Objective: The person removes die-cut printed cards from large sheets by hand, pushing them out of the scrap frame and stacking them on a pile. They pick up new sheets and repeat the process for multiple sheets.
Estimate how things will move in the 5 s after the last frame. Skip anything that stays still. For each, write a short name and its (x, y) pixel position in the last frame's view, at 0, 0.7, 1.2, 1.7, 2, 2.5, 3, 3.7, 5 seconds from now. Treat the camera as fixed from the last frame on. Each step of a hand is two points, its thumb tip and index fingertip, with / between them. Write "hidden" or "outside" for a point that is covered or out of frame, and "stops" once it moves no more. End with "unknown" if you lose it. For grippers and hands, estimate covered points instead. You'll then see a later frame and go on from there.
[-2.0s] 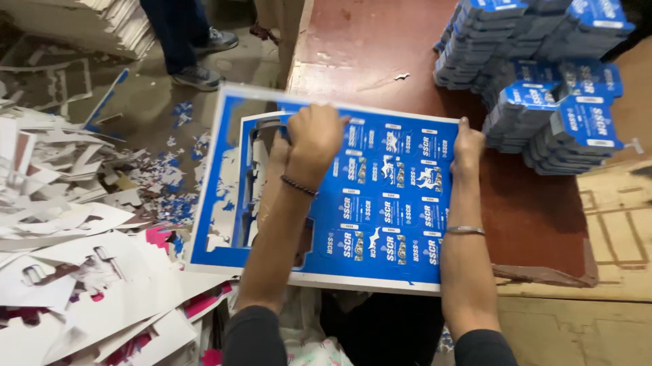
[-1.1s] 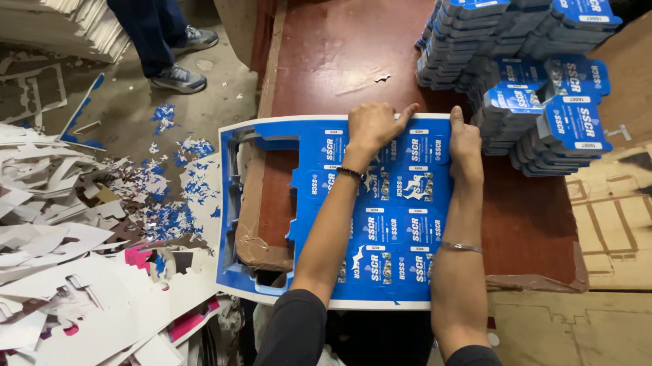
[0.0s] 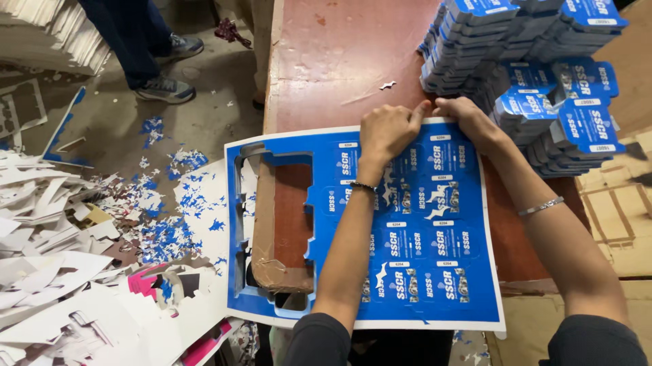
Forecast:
left hand: (427, 103)/(406, 127) (432, 113)/(407, 126) (442, 112)/(421, 127) (449, 119)/(421, 132) (450, 113)/(422, 128) (448, 119)/(424, 126) (449, 121)/(425, 126) (434, 126)/(409, 133) (468, 119)/(437, 122)
right hand: (441, 102)/(436, 126) (452, 109)/(463, 118) (453, 107)/(461, 118) (462, 104)/(457, 124) (484, 101)/(471, 127) (482, 121)/(461, 144) (487, 141)/(470, 152) (476, 141)/(477, 134) (490, 119)/(493, 116)

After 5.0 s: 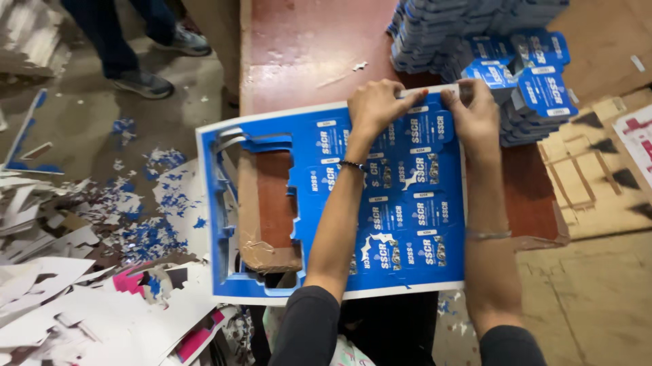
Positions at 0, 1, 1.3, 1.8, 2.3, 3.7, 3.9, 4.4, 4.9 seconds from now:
stack of blue die-cut printed sheets: (338, 199) (331, 202) (338, 204) (340, 214) (330, 215) (334, 222) stops
bunch of blue die-cut cards: hidden (412, 150) (418, 152) (414, 156) (402, 154) (420, 120) (403, 115) (406, 123) (368, 128)
left hand: (430, 94)/(404, 100) (416, 100)/(391, 111) (423, 101)/(393, 115) (424, 113)/(409, 113) (384, 103)/(367, 124) (400, 146)/(394, 131) (396, 140)/(392, 127) (387, 129)/(381, 125) (359, 121)/(361, 115)
right hand: (449, 92)/(453, 90) (413, 107)/(438, 118) (415, 116)/(438, 122) (409, 125)/(426, 123) (385, 133)/(393, 134) (449, 129)/(440, 118) (417, 136)/(410, 127) (405, 143)/(404, 133) (407, 150)/(397, 134)

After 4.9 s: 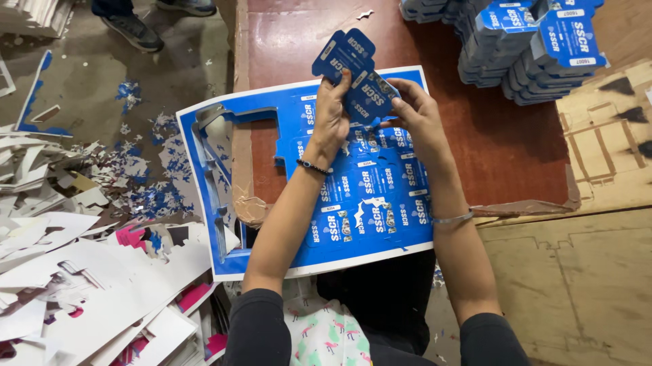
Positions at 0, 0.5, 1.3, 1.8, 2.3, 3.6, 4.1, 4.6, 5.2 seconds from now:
stack of blue die-cut printed sheets: (318, 175) (318, 175) (318, 175) (318, 175) (318, 175) (325, 178) (324, 175) (331, 178) (331, 172)
bunch of blue die-cut cards: (356, 77) (356, 76) (382, 61) (538, 2) (536, 5) outside stops
left hand: (347, 70)/(351, 65) (348, 70)/(349, 65) (345, 62)/(360, 62) (342, 62)/(361, 63) (345, 64)/(364, 66) (376, 77)/(362, 65) (383, 78)/(365, 71) (335, 65)/(328, 74) (338, 59)/(329, 72)
right hand: (394, 100)/(386, 83) (396, 99)/(388, 88) (417, 88)/(417, 76) (538, 10)/(542, 7) (525, 17)/(556, 6) (411, 96)/(425, 95) (415, 95)/(433, 87) (385, 93)/(389, 92) (368, 83)/(375, 87)

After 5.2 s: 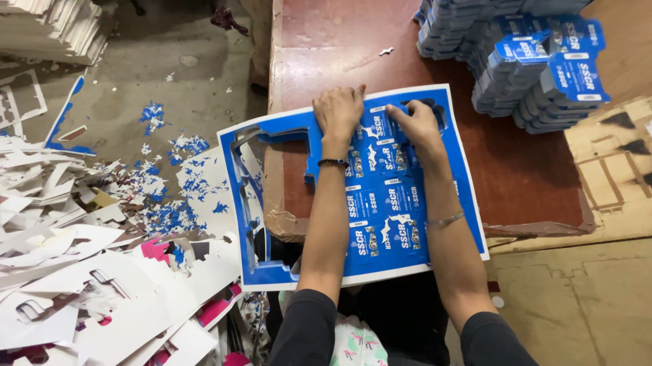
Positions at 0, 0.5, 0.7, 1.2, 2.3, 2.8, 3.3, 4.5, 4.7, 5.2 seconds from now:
bunch of blue die-cut cards: (379, 142) (378, 142) (374, 138) (372, 142) (376, 137) (365, 147) (374, 145) (403, 207) (403, 193) (387, 187)
left hand: (361, 87)/(351, 98) (368, 87)/(352, 97) (364, 80)/(352, 89) (398, 89)/(384, 105) (364, 60)/(365, 101) (351, 53)/(369, 91) (350, 54)/(367, 90) (399, 89)/(383, 96) (401, 91)/(385, 90) (366, 181)/(363, 139)
right hand: (387, 108)/(393, 112) (380, 99)/(389, 108) (375, 101)/(387, 113) (374, 106)/(384, 113) (376, 114)/(377, 114) (359, 118)/(358, 118) (371, 115)/(372, 108) (424, 225)/(421, 216) (430, 218)/(417, 196) (365, 207)/(365, 189)

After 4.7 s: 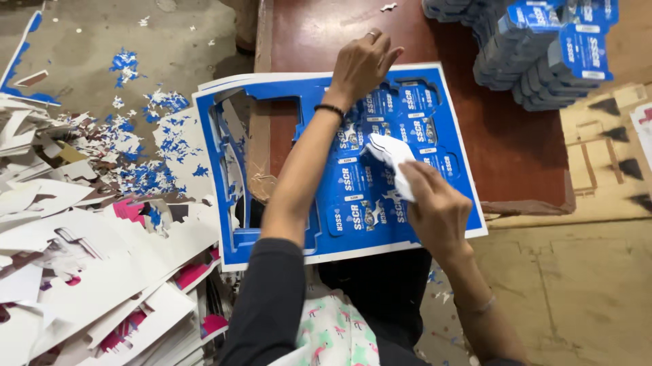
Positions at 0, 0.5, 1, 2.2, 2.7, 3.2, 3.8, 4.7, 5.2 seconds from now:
bunch of blue die-cut cards: (395, 163) (380, 154) (494, 72) (334, 70) (407, 50) (387, 66) (387, 78) (402, 76) (431, 102)
left hand: (402, 51)/(383, 50) (356, 149)/(357, 102) (391, 141)/(366, 100) (319, 92)/(310, 82) (373, 54)/(351, 50) (381, 65)/(385, 67) (391, 70)/(393, 68) (411, 78)/(416, 62) (421, 101)/(437, 80)
right hand: (421, 189)/(410, 165) (354, 174)/(356, 154) (502, 97)/(511, 80) (379, 77)/(377, 59) (414, 62)/(412, 59) (409, 59)/(406, 63) (422, 56)/(405, 59) (410, 65)/(400, 68) (426, 71)/(424, 77)

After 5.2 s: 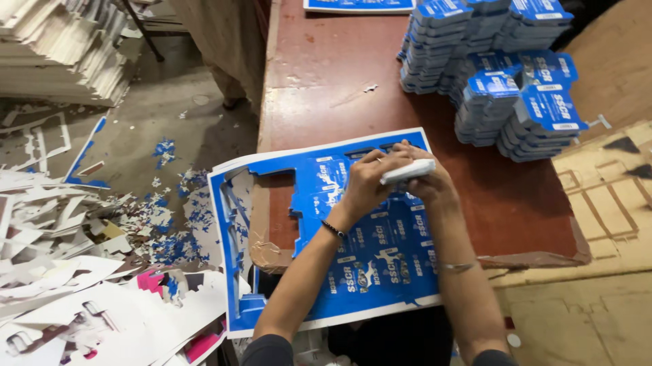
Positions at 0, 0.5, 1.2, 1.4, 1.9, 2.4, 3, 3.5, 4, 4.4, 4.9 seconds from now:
bunch of blue die-cut cards: (407, 173) (329, 142) (386, 119) (442, 110) (424, 101) (390, 134) (438, 118) (437, 119) (436, 124) (440, 123) (437, 117)
left hand: (394, 175)/(403, 157) (316, 131)/(318, 130) (355, 138)/(354, 135) (381, 152)/(364, 142) (383, 152)/(370, 144) (363, 150)/(360, 137) (373, 153)/(345, 129) (371, 158)/(353, 141) (364, 174)/(355, 148) stops
right hand: (403, 145)/(401, 150) (393, 159)/(383, 157) (409, 145)/(404, 145) (456, 135)/(452, 136) (438, 130)/(434, 132) (400, 140)/(408, 110) (443, 132)/(442, 133) (445, 133)/(444, 133) (447, 141)/(446, 139) (442, 141)/(444, 142) (423, 147)/(423, 136)

